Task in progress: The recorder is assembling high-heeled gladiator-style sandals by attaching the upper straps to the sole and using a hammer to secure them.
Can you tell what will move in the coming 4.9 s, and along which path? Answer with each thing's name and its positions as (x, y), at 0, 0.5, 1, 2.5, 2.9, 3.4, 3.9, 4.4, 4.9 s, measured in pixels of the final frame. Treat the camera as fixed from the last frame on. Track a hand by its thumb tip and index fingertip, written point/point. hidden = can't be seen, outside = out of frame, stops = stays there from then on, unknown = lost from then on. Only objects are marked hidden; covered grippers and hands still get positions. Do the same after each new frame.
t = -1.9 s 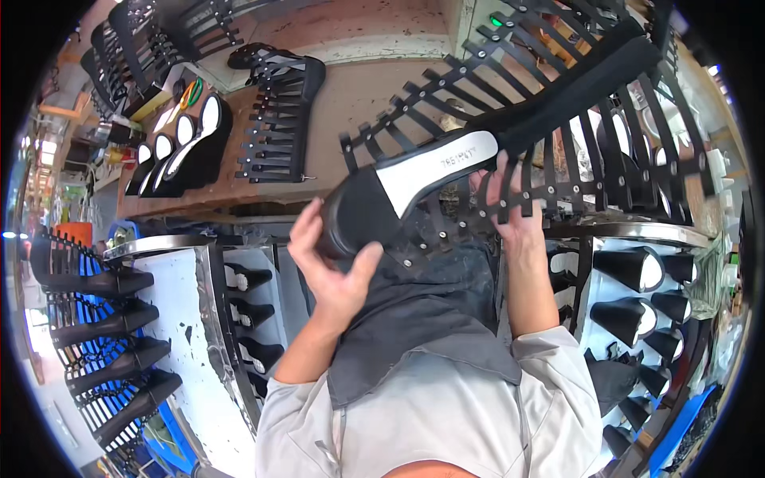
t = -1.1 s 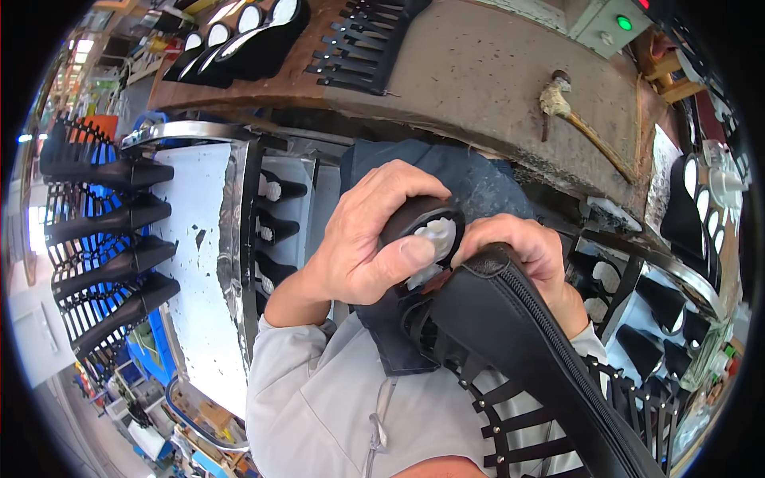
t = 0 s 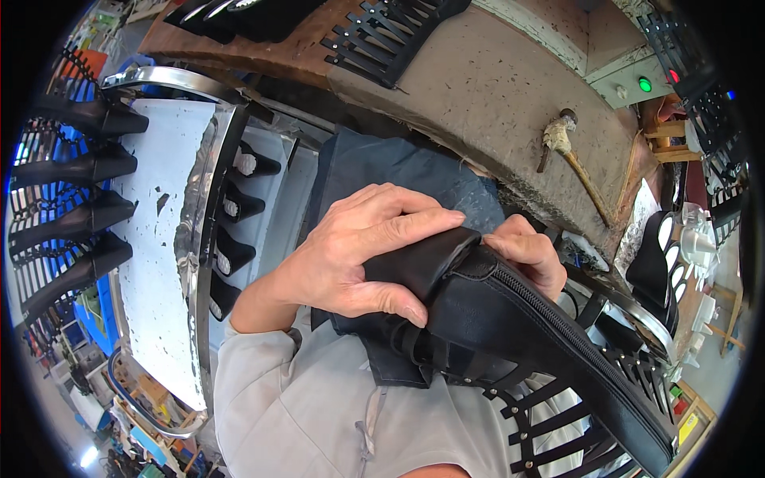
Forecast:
black gladiator wedge sandal: (490, 317) (500, 323) (514, 334) (508, 246) (512, 234) (524, 217) (408, 203) (334, 344) (329, 325)
left hand: (414, 337)/(449, 217) (434, 360)/(469, 229) (471, 339)/(470, 244) (505, 219)/(471, 162) (491, 225)/(466, 162) (500, 184)/(468, 139) (411, 164)/(427, 122) (356, 348)/(392, 245) (334, 305)/(379, 250)
right hand: (473, 289)/(485, 239) (476, 289)/(494, 245) (478, 298)/(498, 257) (475, 237)/(483, 216) (473, 230)/(484, 215) (479, 194)/(485, 205) (448, 190)/(441, 150) (416, 324)/(427, 220) (416, 315)/(436, 216)

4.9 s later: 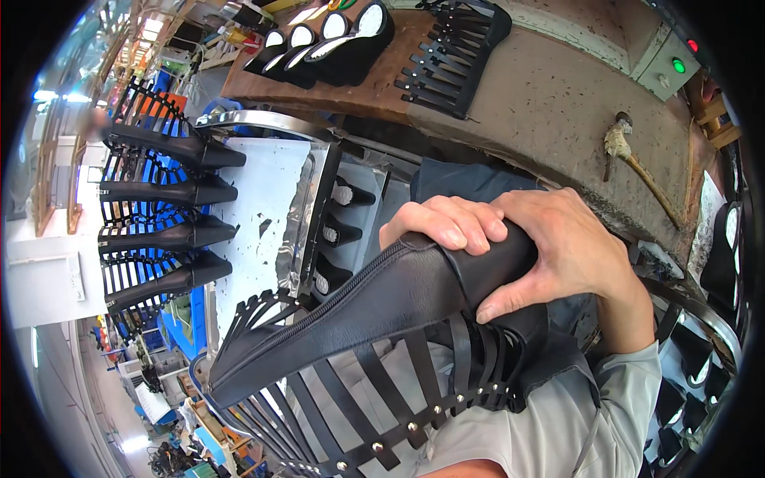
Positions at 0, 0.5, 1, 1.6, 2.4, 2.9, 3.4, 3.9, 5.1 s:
black gladiator wedge sandal: (412, 317) (461, 260) (496, 289) (496, 297) (445, 140) (498, 344) (501, 333) (501, 307) (496, 275)
black wedge sole with white top: (724, 251) (724, 251) (724, 251) (724, 251) (724, 251) (724, 251) (724, 251) (724, 251) (719, 185)
left hand: (415, 290)/(452, 250) (465, 151)/(476, 117) (503, 255)/(519, 141) (499, 240)/(521, 153) (473, 128)/(486, 125) (499, 214)/(534, 211) (487, 242)/(501, 196) (468, 228)/(494, 197) (419, 187)/(447, 193)
right hand: (488, 315)/(504, 230) (538, 293)/(557, 227) (534, 297)/(546, 216) (525, 296)/(559, 214) (526, 177)/(498, 182) (583, 247)/(593, 191) (524, 267)/(542, 193) (511, 205)/(507, 169) (727, 241)/(735, 237)

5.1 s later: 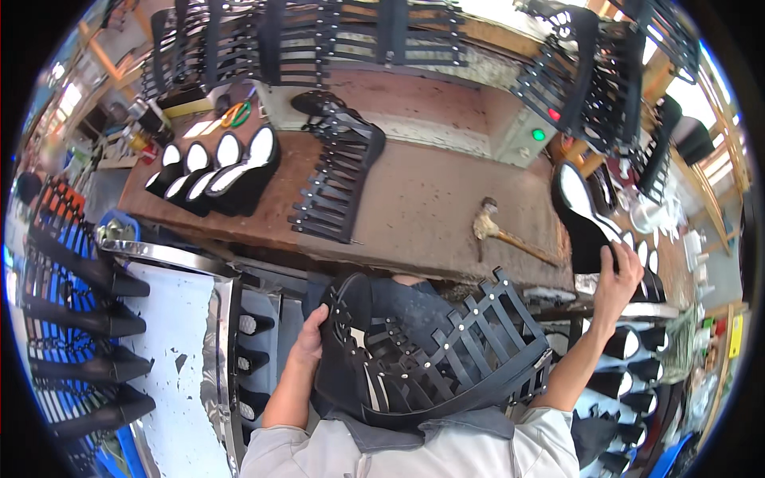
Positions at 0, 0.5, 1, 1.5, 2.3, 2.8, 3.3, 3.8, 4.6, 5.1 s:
black gladiator wedge sandal: (406, 364) (378, 339) (391, 338) (422, 379) (403, 396) (393, 394) (389, 398) (400, 404) stops
hammer with tape-wrapped neck: (507, 237) (507, 237) (507, 237) (508, 256) (449, 339) (472, 381) (463, 331) (474, 347) (496, 420) (453, 368)
black wedge sole with white top: (586, 221) (398, 93) (418, 112) stops
left hand: (318, 307)/(343, 307) (277, 322)/(297, 311) (282, 320)/(301, 306) (336, 344)/(363, 323) (357, 390)/(349, 318) (356, 377)/(340, 313) (343, 333)/(358, 290) (376, 349)/(377, 299) (328, 348)/(341, 327) (349, 357)/(351, 317)
right hand: (607, 251)/(614, 243) (432, 95)/(434, 85) (476, 167)/(476, 152) (492, 228)/(488, 208) (434, 364)/(412, 338) (434, 417)/(418, 386) (448, 357)/(418, 341) (445, 384)/(410, 365) (473, 451)/(448, 436) (443, 394)/(416, 373)

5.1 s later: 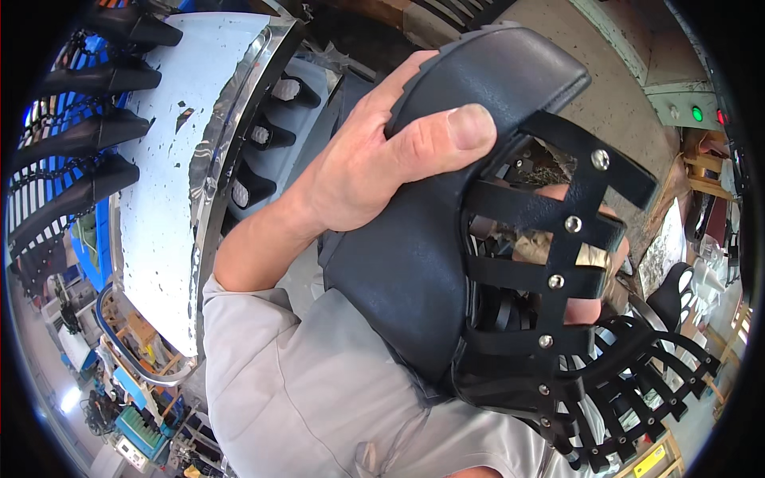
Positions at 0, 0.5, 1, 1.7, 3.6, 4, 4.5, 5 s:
black gladiator wedge sandal: (490, 263) (503, 250) (505, 263) (514, 230) (552, 232) (527, 210) (528, 211) (500, 216)
hammer with tape-wrapped neck: (568, 251) (557, 253) (618, 205) hidden (604, 243) (577, 254) (602, 188) (559, 310)
left hand: (483, 125)/(482, 88) (528, 152)/(504, 86) (497, 145)/(505, 97) (418, 279)/(433, 186) (553, 169)/(529, 155) (505, 129)/(495, 155) (514, 83)/(523, 139) (459, 95)/(471, 142)
right hand: (571, 283)/(537, 225) (528, 266)/(531, 228) (619, 198)/(599, 153) (551, 225)/(521, 206) (633, 230)/(582, 189) (574, 285)/(543, 239) (631, 211)/(576, 158) (528, 321)/(526, 292)

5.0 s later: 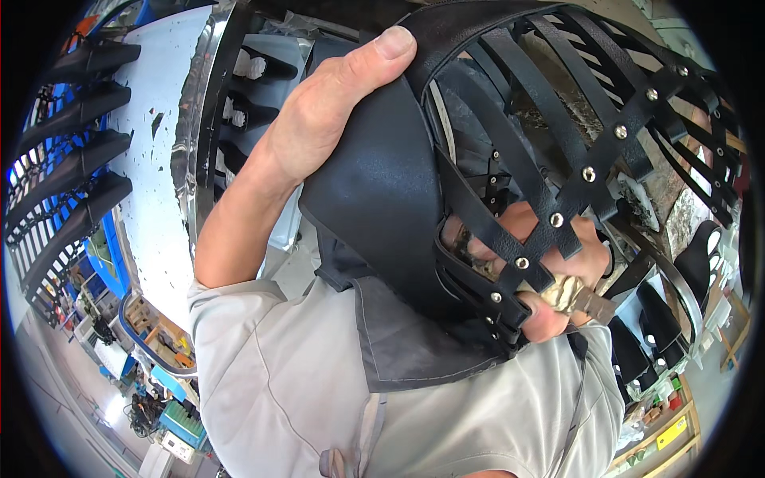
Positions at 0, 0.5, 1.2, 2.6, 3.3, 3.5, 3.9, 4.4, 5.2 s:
black gladiator wedge sandal: (478, 173) (535, 175) (502, 190) (515, 162) (470, 54) (427, 64) (558, 24) (600, 36) (466, 142)
hammer with tape-wrapped neck: (562, 290) (588, 225) (567, 296) (566, 266) hidden hidden hidden hidden (639, 82)
left hand: (391, 32)/(431, 87) (249, 125)/(402, 92) (407, 188)/(435, 156) (391, 172)/(425, 129) (266, 101)/(394, 105) (278, 72)/(405, 69) (201, 76)/(317, 10) (251, 79)/(262, 21) (255, 45)/(229, 17)
right hand: (524, 303)/(518, 268) (605, 241)/(557, 193) (517, 331)/(504, 307) (537, 203)/(522, 174) (608, 41)/(620, 22) (606, 53)/(618, 47) (566, 93)/(565, 43) (711, 111)/(671, 35) (502, 145)/(527, 64)

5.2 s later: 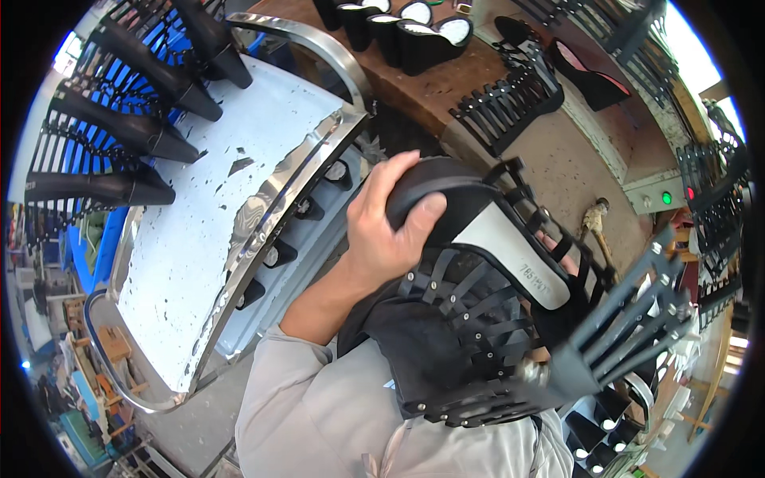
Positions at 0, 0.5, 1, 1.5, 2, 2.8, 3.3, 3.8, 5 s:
black gladiator wedge sandal: (514, 281) (381, 186) (262, 368) (83, 314) (84, 218) (78, 247) (86, 214) (90, 229) (80, 174)
black studded strappy sandal upper: (639, 33) (639, 33) (639, 33) hidden hidden hidden hidden hidden (638, 49)
left hand: (438, 190)/(418, 153) (338, 252)/(361, 180) (340, 316)/(302, 169) (110, 316)/(96, 299) (88, 220)/(77, 220) (124, 227)/(92, 263) (139, 215)/(118, 233) (148, 213)/(134, 225) outside
right hand: (521, 285)/(541, 241) (464, 230)/(486, 168) (499, 232)/(507, 188) (303, 290)/(277, 257) (341, 242)/(332, 220) (369, 255)/(364, 236) (384, 260)/(381, 240) (452, 225)/(452, 207) unknown

